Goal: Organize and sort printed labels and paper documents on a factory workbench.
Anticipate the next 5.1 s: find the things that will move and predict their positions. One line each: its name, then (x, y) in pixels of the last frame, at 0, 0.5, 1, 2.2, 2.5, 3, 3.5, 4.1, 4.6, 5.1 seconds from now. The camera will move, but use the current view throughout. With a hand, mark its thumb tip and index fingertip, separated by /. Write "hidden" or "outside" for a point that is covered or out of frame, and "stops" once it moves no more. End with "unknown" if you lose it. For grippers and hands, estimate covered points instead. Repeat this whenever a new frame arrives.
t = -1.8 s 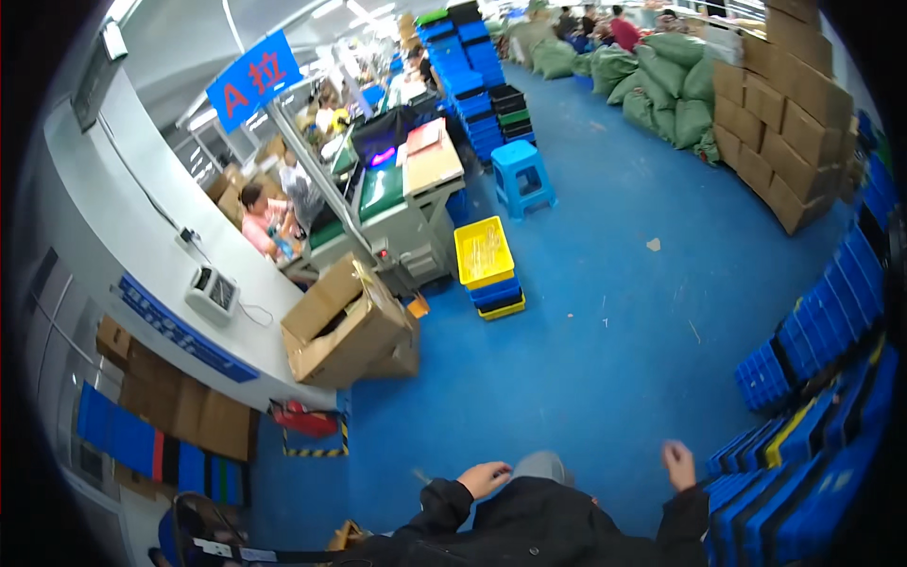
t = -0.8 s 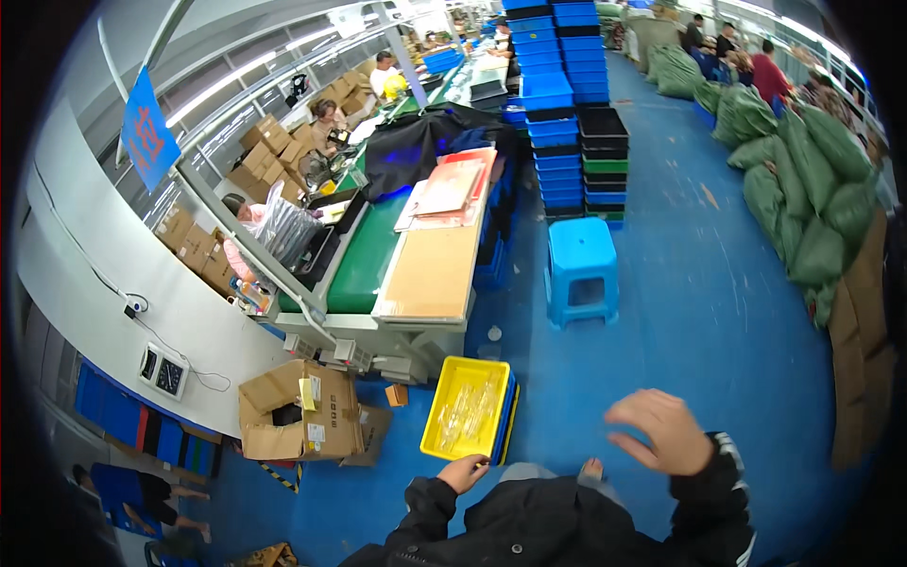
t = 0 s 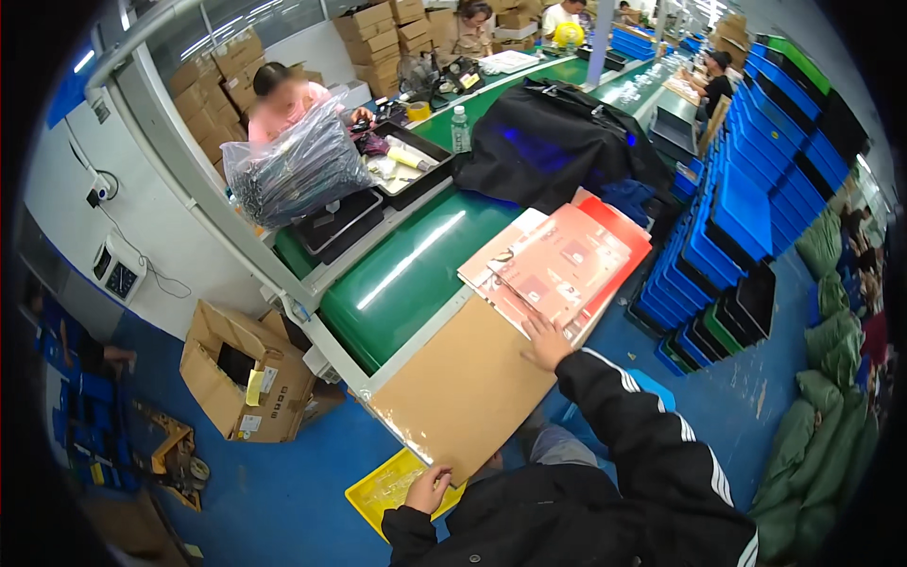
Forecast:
pink printed packaging sheet: (560, 266) (572, 250) (561, 192) (582, 149) (621, 137) (598, 134) (605, 122) (610, 172) (611, 192) (610, 188)
left hand: (448, 477)/(449, 470) (495, 397)/(483, 385) (529, 255)/(516, 225) (525, 187)/(521, 174) (570, 211)/(566, 190) (560, 222)/(553, 192) (560, 215)/(545, 187) (540, 243)/(532, 230) (551, 263)/(546, 262) (551, 301)/(539, 305)
right hand: (523, 352)/(525, 321) (519, 315)/(510, 297) (614, 245)/(565, 225) (577, 150)/(567, 140) (567, 138)/(570, 133) (556, 185)/(532, 161) (573, 216)/(552, 172) (567, 212)/(561, 200) (574, 253)/(570, 244) (580, 281)/(573, 270)

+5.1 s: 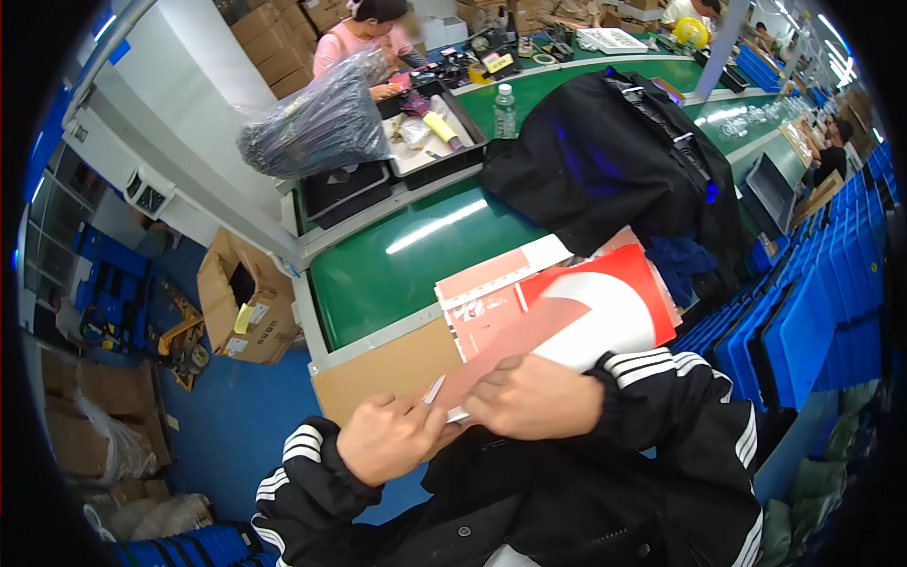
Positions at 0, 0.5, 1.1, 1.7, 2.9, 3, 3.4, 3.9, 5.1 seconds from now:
pink printed packaging sheet: (546, 347) (559, 359) (500, 409) (487, 361) (474, 358) (475, 363) (468, 326) (463, 311) (492, 405)
left hand: (420, 422)/(405, 420) (453, 419)/(449, 412) (424, 414)/(427, 400) (372, 352)/(376, 341) (350, 328)/(331, 299) (351, 324)/(335, 296) (353, 311)/(350, 300) (360, 343)/(355, 340) (478, 406)/(468, 400)
right hand: (482, 409)/(482, 391) (484, 416)/(492, 402) (537, 381)/(547, 368) (574, 269)/(582, 264) (584, 259)/(572, 250) (586, 267)/(573, 259) (566, 262)/(554, 256) (560, 293)/(567, 262) (493, 403)/(498, 394)

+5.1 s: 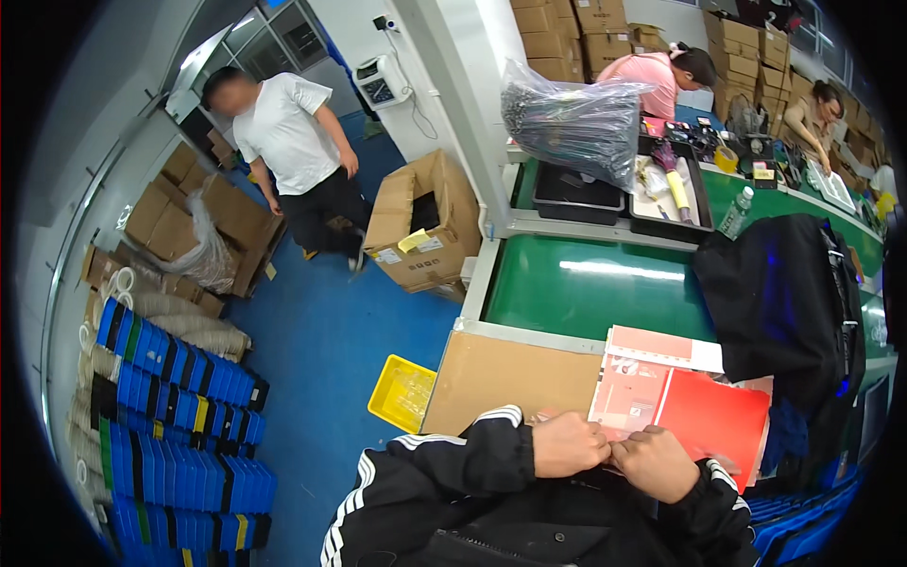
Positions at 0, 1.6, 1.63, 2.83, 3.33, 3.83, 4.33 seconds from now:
pink printed packaging sheet: (609, 456) (620, 462) (620, 464) (644, 425) (642, 390) (634, 389) (639, 346)
left hand: (597, 450)/(592, 441) (563, 440)/(577, 427) (564, 440)/(576, 428) (537, 383)/(570, 388) (561, 372)/(600, 345) (569, 349)/(588, 314) (631, 300)/(646, 287)
right hand: (613, 455)/(621, 450) (695, 471)/(692, 459) (696, 470)/(693, 458) (780, 379)/(768, 387) (752, 288)/(742, 301) (734, 291)/(726, 293) (629, 375)/(666, 299)

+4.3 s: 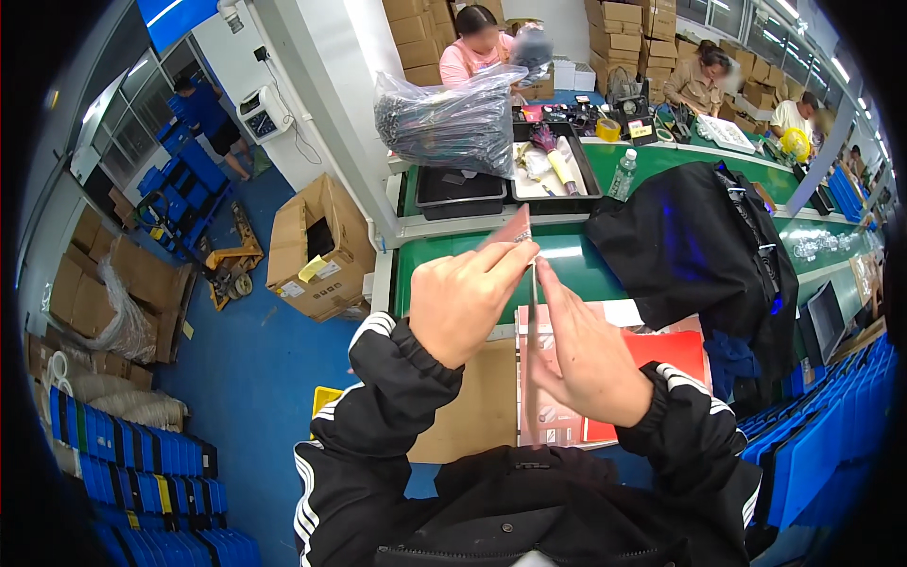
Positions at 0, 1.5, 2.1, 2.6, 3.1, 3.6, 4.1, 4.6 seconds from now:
pink printed packaging sheet: (530, 312) (545, 348) (555, 329) (558, 330) (540, 348) (536, 341) (543, 335) (593, 339)
torn white-backed half sheet: hidden hidden hidden hidden hidden hidden (428, 316) (450, 371)
left hand: (511, 270)/(522, 254) (532, 317)/(528, 320) (510, 279)/(503, 284) (545, 313)/(548, 301) (527, 332)/(524, 329) (523, 344)/(524, 341) (514, 341)/(514, 334) (503, 359)/(513, 363)
right hand: (531, 342)/(544, 261) (561, 331)/(571, 325) (568, 349)/(564, 337) (578, 332)/(570, 321) (567, 334)/(562, 327) (572, 334)/(559, 326) (590, 335)/(572, 328) (604, 368)/(585, 366)

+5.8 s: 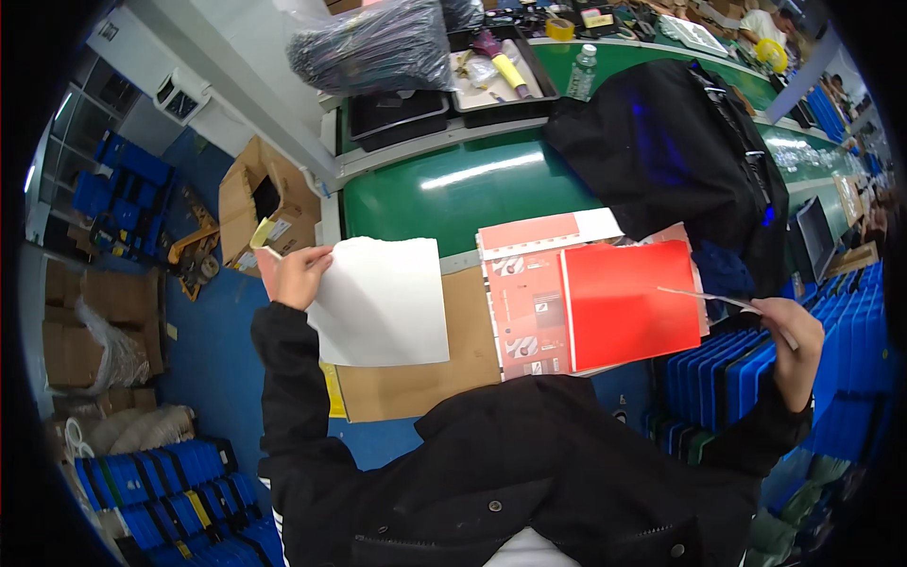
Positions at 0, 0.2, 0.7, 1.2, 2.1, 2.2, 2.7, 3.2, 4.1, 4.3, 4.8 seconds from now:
pink printed packaging sheet: (730, 302) (717, 296) (631, 326) (587, 331) (630, 319) (636, 318) (622, 314) (612, 315) stops
torn white-backed half sheet: (376, 301) (415, 297) (533, 284) (637, 254) (666, 261) (663, 259) (655, 266) (641, 268) stops
left hand: (328, 264)/(328, 256) (363, 261)/(361, 253) (568, 221)/(563, 221) (504, 226)/(513, 240) (569, 318)/(558, 308) (565, 308)/(558, 300) (440, 292)/(449, 290) (385, 336)/(397, 331) (416, 345)/(427, 340) (416, 353)/(427, 346) (416, 356)/(424, 349)
right hand: (766, 324)/(758, 312) (812, 321)/(815, 309) (729, 270)/(731, 262) (674, 292)/(676, 283) (648, 359)/(644, 351) (630, 370)/(612, 364) (544, 416)/(531, 405) (538, 438)/(524, 426) (533, 422)/(520, 407) (535, 428)/(524, 417) (532, 432)/(521, 422)

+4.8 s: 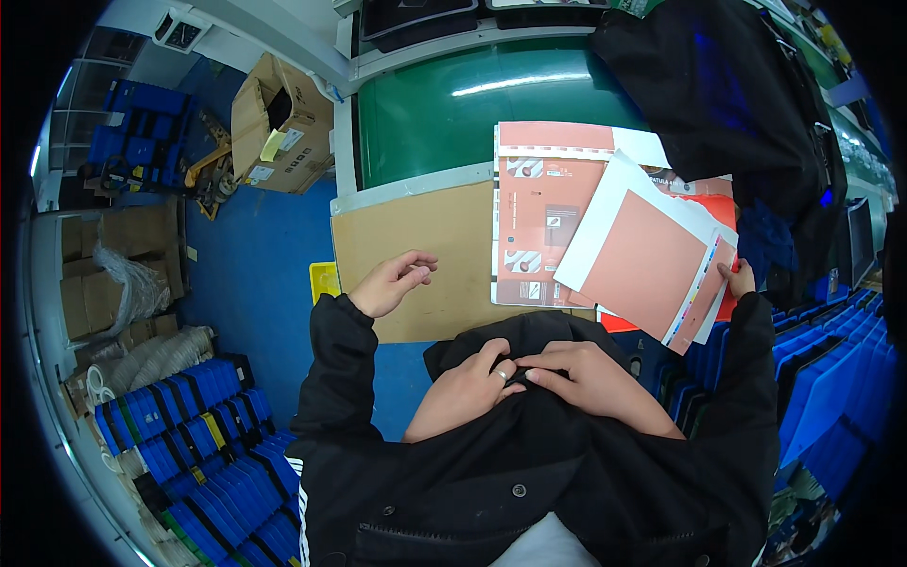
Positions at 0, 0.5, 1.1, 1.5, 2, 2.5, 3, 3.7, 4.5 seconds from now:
pink printed packaging sheet: (646, 259) (647, 260) (648, 263) (653, 258) (667, 255) (657, 271) (667, 261) (518, 262) (414, 265)
torn white-backed half sheet: (696, 214) (697, 216) (696, 219) (698, 213) (709, 204) (701, 220) (684, 228) (513, 226) (390, 212)
red paper sheet: (717, 210) (717, 210) (717, 210) (717, 210) (717, 210) (709, 208) (710, 221) (540, 213) (477, 191)
pink printed packaging sheet: (546, 227) (546, 227) (546, 227) (546, 227) (546, 227) (546, 227) (546, 227) (546, 227) (623, 238)
left hand: (423, 271)/(434, 263) (427, 272)/(437, 264) (434, 273)/(446, 266) (457, 270)/(463, 267) (553, 246)/(552, 219) (601, 248)/(583, 230) (570, 244)/(565, 220) (423, 263)/(404, 235) (349, 265)/(331, 256)
right hand: (539, 377)/(529, 363) (536, 384)/(529, 366) (530, 387)/(527, 369) (526, 391)/(544, 368) (549, 379)/(561, 368) (727, 273)/(737, 262) (751, 291)/(756, 271) (634, 276)/(635, 251) (733, 289)/(741, 268)

